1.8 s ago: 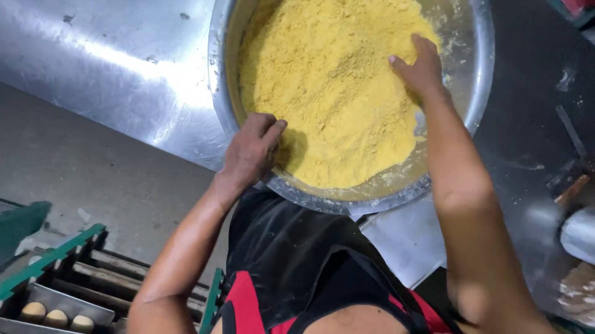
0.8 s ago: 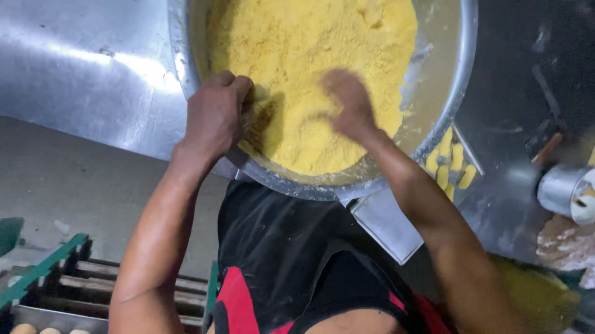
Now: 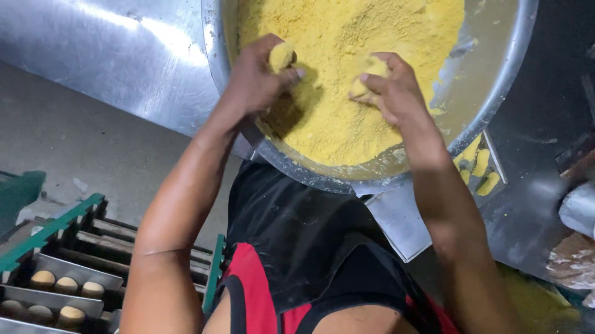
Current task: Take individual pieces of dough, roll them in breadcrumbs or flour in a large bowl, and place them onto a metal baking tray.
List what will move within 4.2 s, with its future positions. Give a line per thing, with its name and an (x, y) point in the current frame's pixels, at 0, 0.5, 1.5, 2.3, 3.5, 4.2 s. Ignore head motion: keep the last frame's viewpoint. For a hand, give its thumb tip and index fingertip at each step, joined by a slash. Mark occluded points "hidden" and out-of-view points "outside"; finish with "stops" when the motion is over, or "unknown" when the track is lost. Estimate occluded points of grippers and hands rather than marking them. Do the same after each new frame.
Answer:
crumb-coated dough piece: (282, 57) (290, 59) (276, 61) hidden (334, 57) (442, 199)
crumb-coated dough piece: (370, 77) (278, 83) (259, 84) hidden (338, 93) (457, 218)
crumb-coated dough piece: hidden hidden hidden hidden (338, 93) (441, 201)
crumb-coated dough piece: hidden hidden hidden hidden (342, 95) (423, 201)
left hand: (306, 73)/(297, 53) (274, 91)/(278, 58) (258, 79)/(261, 48) (304, 92)/(306, 84) (348, 83)/(344, 60) (442, 199)/(454, 203)
right hand: (363, 72)/(370, 52) outside (334, 133)/(335, 94) outside (340, 107)/(346, 90) (430, 207)/(445, 203)

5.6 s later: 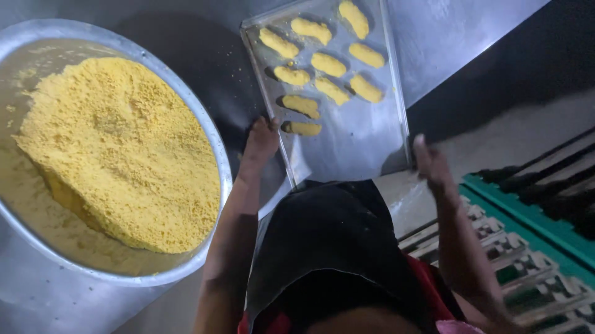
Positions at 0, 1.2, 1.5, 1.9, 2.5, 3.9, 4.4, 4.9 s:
large metal bowl of yellow breadcrumbs: (100, 153) (100, 153) (100, 153) (100, 153) (58, 185) (88, 170) stops
metal baking tray: (330, 95) (321, 79) stops
crumb-coated dough piece: (300, 105) (299, 90) (292, 93) (279, 84) stops
crumb-coated dough piece: (302, 128) (302, 128) (302, 128) (267, 113) hidden hidden hidden (276, 103)
crumb-coated dough piece: (366, 89) (352, 62) (348, 68) (342, 57) stops
left hand: (277, 116)/(267, 121) (289, 106)/(295, 92) (277, 100)/(283, 91) (234, 117)/(235, 93) (101, 240)/(88, 239) (109, 264)/(89, 262) (105, 205)/(93, 195) (136, 192)/(128, 193)
right hand: (419, 134)/(417, 155) (334, 89)/(333, 73) (355, 80)/(353, 68) (285, 118)/(282, 105) (123, 168)/(116, 165) (62, 135)/(49, 114) (129, 139)/(105, 134) (143, 156)/(126, 151)

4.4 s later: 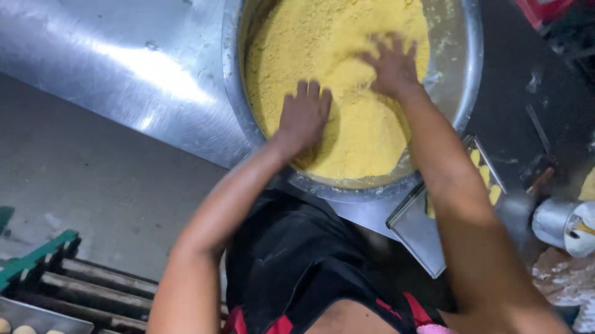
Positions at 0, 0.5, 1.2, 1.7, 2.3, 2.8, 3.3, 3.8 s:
crumb-coated dough piece: hidden (432, 193) (432, 193) (442, 215) (470, 221) (509, 231) stops
crumb-coated dough piece: hidden hidden (494, 198) (484, 227) (539, 244) stops
bunch of white dough pieces: hidden hidden (387, 95) (387, 95) (387, 95) (387, 95) (391, 107) (393, 114)
left hand: (320, 114)/(324, 95) (314, 122)/(303, 110) (484, 192)/(481, 184) (439, 210)/(436, 209) (351, 142)/(339, 129) (350, 183)/(342, 152) (353, 88)/(325, 83) (372, 66)/(354, 66)
right hand: (368, 96)/(354, 63) (376, 126)/(373, 107) (472, 198)/(481, 188) (459, 231)/(466, 225) (452, 159)/(460, 143) (378, 177)/(389, 145) (433, 92)/(446, 92) (409, 79)/(399, 77)

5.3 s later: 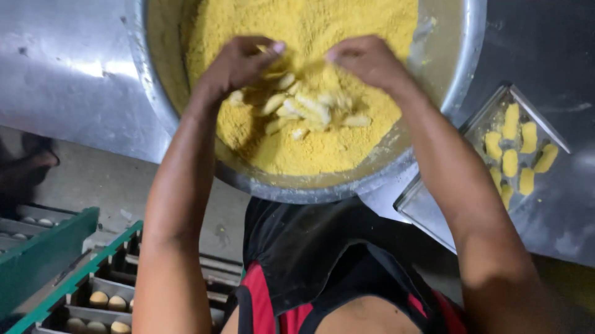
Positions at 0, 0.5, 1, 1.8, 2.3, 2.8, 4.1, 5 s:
bunch of white dough pieces: (299, 107) (292, 139) (302, 134) (288, 103) stops
left hand: (287, 48)/(283, 52) (273, 113)/(271, 88) (293, 120)/(296, 98) (300, 68)/(294, 50) (267, 100)/(253, 76) (267, 104)/(247, 78) (268, 103)/(287, 86) (287, 88)/(269, 64)
right hand: (329, 59)/(330, 55) (350, 89)/(353, 87) (344, 101)/(342, 95) (310, 43)/(290, 28) (371, 16)/outside (336, 71)/(346, 80) (354, 54)/(357, 67) (350, 49)/(359, 65)

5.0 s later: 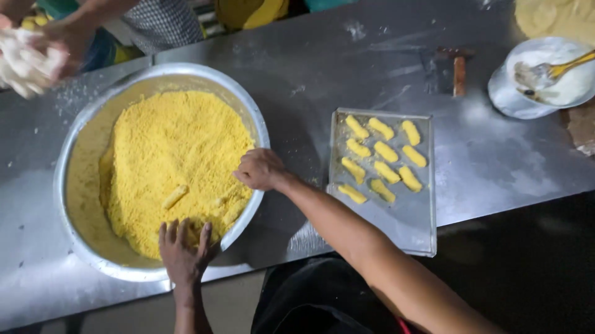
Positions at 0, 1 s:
bunch of white dough pieces: (28, 63) (187, 187)
left hand: (208, 228)/(187, 222) (155, 209)/(157, 223)
right hand: (234, 174)/(251, 176) (201, 140)/(214, 115)

